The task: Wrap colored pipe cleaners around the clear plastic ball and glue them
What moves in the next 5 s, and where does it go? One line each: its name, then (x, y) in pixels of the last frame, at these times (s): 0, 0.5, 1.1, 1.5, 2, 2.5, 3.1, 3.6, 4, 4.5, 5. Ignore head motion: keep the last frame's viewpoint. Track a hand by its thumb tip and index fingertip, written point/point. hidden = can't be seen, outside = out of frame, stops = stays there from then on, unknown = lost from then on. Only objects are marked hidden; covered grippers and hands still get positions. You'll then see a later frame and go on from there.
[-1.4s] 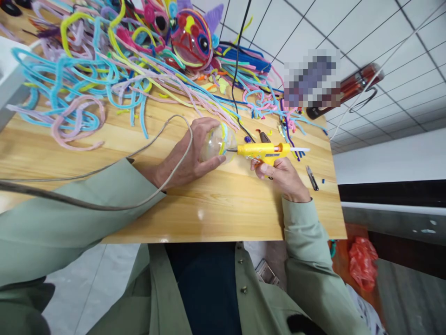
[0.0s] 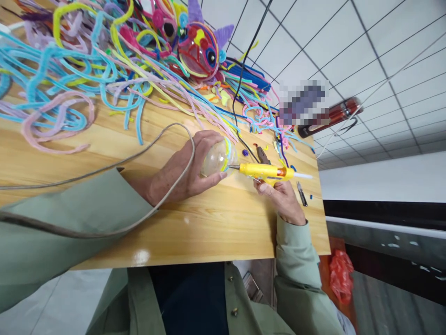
yellow hot glue gun: (267, 173) (263, 172) (262, 172) (262, 172) (263, 172) (266, 182) stops

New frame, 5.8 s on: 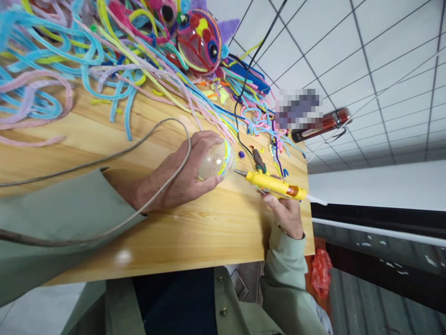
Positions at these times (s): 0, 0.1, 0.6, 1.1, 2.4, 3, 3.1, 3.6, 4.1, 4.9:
yellow hot glue gun: (275, 186) (309, 173) (305, 170) (298, 170) stops
small black thread snips: (292, 197) (292, 197) (292, 197) (292, 197) (230, 180) (229, 179) (229, 178) (227, 178) (230, 181) (230, 180)
left hand: (217, 175)/(226, 145) (215, 176)/(223, 143) (219, 183)/(220, 145) (214, 187)/(219, 139) (217, 179)/(222, 141) (218, 179)/(221, 140) (218, 179)/(221, 141) (219, 180)/(220, 141) (219, 180)/(222, 141) (216, 178)/(220, 141)
right hand: (262, 193)/(260, 192) (291, 185)/(283, 179) (310, 161)/(306, 166) (292, 186)/(293, 187) (230, 184)/(222, 178) (230, 181)/(224, 183) (230, 181)/(225, 182) (229, 180)/(223, 182) (234, 182)/(225, 184) (234, 182)/(226, 185)

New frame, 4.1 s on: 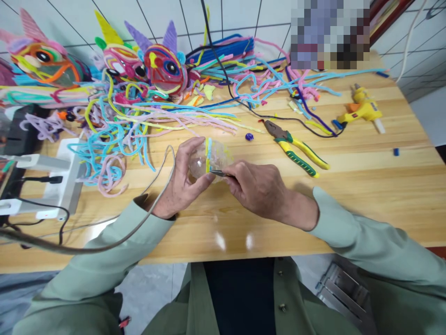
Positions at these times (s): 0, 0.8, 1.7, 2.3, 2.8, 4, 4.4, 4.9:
small black thread snips: (222, 174) (222, 173) (217, 175) (220, 175) (222, 173) (225, 175) (224, 180) (230, 180)
left hand: (215, 176)/(204, 140) (214, 175)/(203, 141) (211, 175)/(201, 144) (214, 179)/(201, 144) (213, 177)/(202, 144) (214, 174)/(207, 147) (212, 175)/(210, 148) (216, 175)/(212, 148)
right hand: (227, 174)/(225, 178) (227, 174)/(226, 179) (224, 180)/(223, 182) (226, 179)/(221, 178) (225, 177)/(224, 175) (223, 179)/(224, 176) (225, 185)/(223, 181) (228, 183)/(226, 179)

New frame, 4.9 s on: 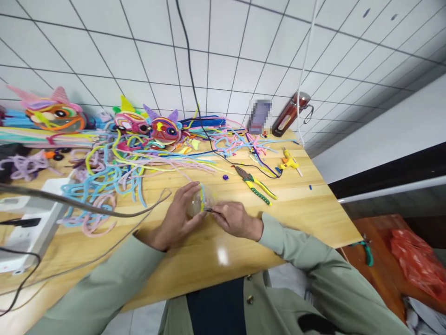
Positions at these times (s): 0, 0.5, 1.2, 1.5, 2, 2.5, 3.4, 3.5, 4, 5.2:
small black thread snips: (213, 211) (214, 207) (215, 203) (216, 202) (215, 205) (214, 205) stops
right hand: (211, 214)/(209, 211) (212, 211)/(208, 208) (212, 207)/(210, 203) (215, 207)/(212, 202) (215, 208)/(211, 204) (215, 209)/(210, 205) stops

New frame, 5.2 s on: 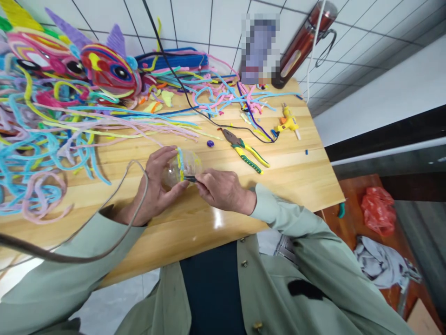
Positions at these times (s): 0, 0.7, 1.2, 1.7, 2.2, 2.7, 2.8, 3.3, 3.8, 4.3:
small black thread snips: (193, 180) (193, 180) (194, 178) (193, 179) (275, 169) hidden hidden hidden hidden (274, 168)
right hand: (197, 182)/(195, 181) (195, 182)/(192, 179) (194, 181)/(192, 178) (192, 180)/(191, 175) (267, 166)/(267, 160) (282, 143)/(279, 143) (276, 134)/(273, 134) (261, 105)/(258, 106) (259, 106)/(262, 105) (277, 77)/(275, 79)

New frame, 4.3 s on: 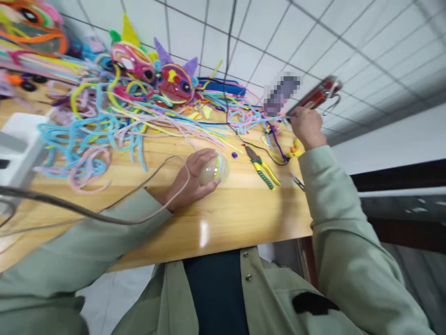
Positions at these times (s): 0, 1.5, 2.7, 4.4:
right hand: (297, 116)/(293, 116) (227, 126)/(220, 126) (229, 131)/(232, 136) unknown

